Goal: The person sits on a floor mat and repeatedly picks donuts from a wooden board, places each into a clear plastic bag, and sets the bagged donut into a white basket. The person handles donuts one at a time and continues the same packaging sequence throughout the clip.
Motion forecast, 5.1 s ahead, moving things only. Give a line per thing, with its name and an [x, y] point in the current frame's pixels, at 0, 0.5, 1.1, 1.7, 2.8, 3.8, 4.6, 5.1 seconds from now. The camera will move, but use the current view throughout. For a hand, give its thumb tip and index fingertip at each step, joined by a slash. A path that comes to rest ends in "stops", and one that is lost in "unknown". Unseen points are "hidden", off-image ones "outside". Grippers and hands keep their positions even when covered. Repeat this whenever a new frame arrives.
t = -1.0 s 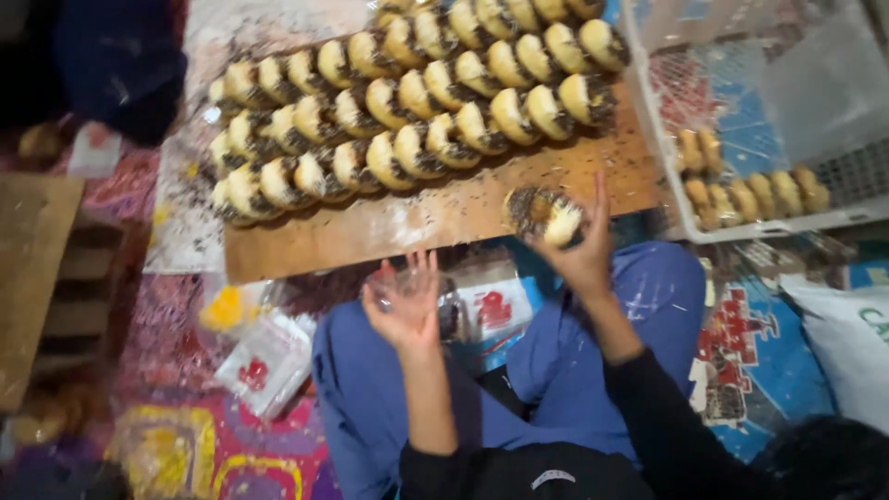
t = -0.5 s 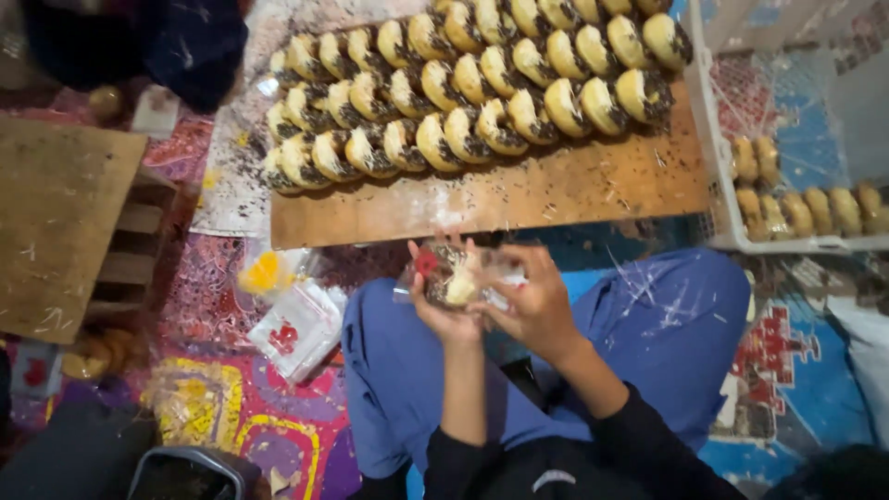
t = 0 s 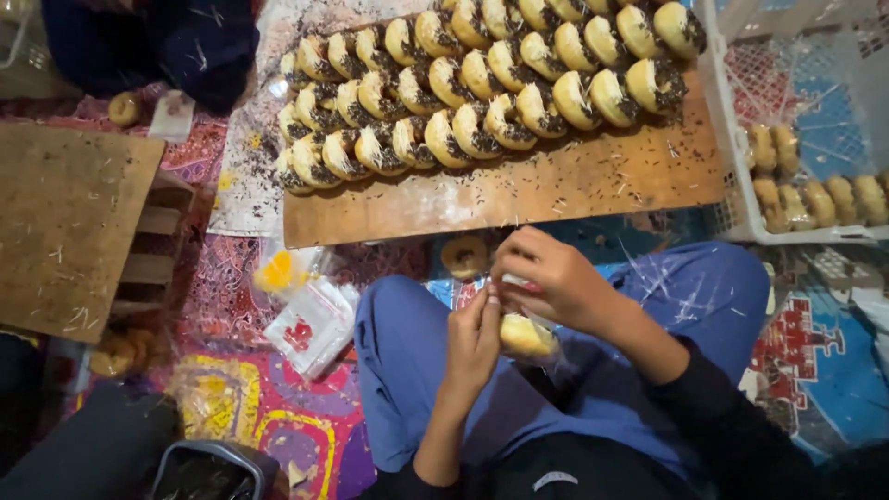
chocolate and cheese donut: [525, 335] [489, 360] [488, 353] [484, 347] [452, 329] [443, 350] [421, 325] [441, 289]
clear plastic bag with red logo: [525, 331] [492, 346] [490, 340] [482, 345] [452, 326] [444, 351] [428, 327] [444, 291]
left hand: [494, 304]/[504, 297] [466, 316]/[483, 310] [462, 333]/[467, 320] [475, 336]/[474, 331] [397, 304]/[425, 307] [406, 323]/[421, 331] [399, 345]/[399, 350] [488, 273]/[475, 272]
right hand: [500, 298]/[497, 280] [522, 292]/[516, 273] [524, 295]/[527, 284] [474, 331]/[467, 311] [456, 359]/[454, 295] [468, 339]/[459, 310] [485, 332]/[490, 332] [534, 277]/[533, 271]

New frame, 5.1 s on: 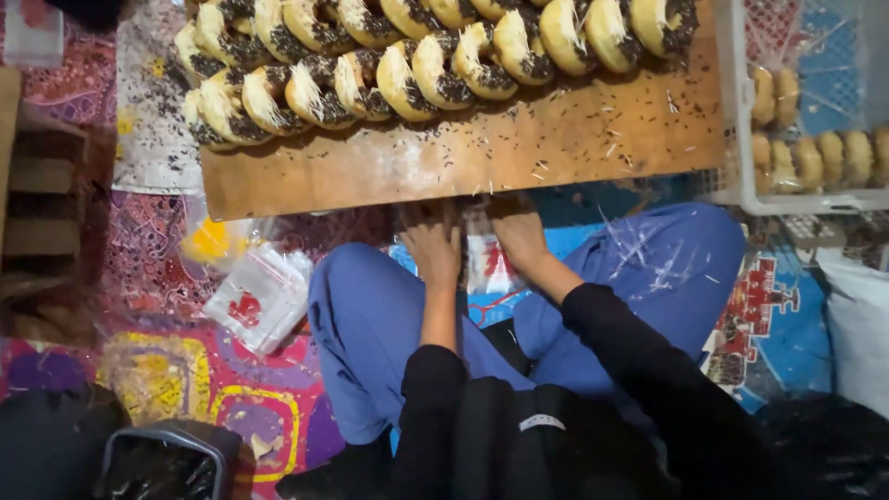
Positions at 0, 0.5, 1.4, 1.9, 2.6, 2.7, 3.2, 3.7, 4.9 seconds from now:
chocolate and cheese donut: [400, 255] [420, 216] stops
clear plastic bag with red logo: [403, 256] [420, 218] stops
chocolate and cheese donut: [663, 22] [663, 22] [660, 9] [664, 153] [438, 313] [434, 301] [524, 395] [484, 378] [366, 313]
clear plastic bag with red logo: [493, 258] [489, 235] [429, 265] [418, 269] [420, 323] [421, 313] [520, 387] [499, 361] [370, 316]
left hand: [452, 228]/[437, 226] [476, 240]/[463, 228] [372, 240]/[381, 231] [365, 253]/[383, 236] [382, 287]/[375, 215] [391, 292]/[396, 213] [486, 306]/[484, 289] [443, 321]/[448, 307] [341, 332]/[339, 340]
right hand: [501, 229]/[500, 222] [497, 249]/[495, 243] [634, 37]/[663, 13] [617, 177]/[701, 111] [441, 320]/[523, 218] [444, 318]/[513, 232] [488, 312]/[485, 288] [524, 271]/[537, 256] [404, 298]/[413, 313]

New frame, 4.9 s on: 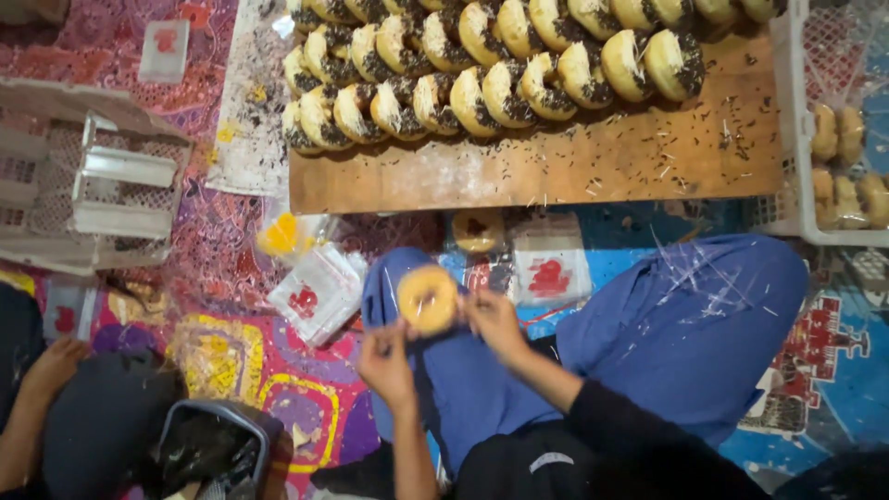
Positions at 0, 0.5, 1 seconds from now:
chocolate and cheese donut: [428, 297] [476, 225] [482, 224]
clear plastic bag with red logo: [432, 300] [478, 229] [481, 227]
left hand: [399, 317]/[396, 325] [444, 234]/[434, 232] [520, 259]/[518, 243]
right hand: [460, 294]/[466, 309] [505, 233]/[513, 218] [554, 255]/[554, 247]

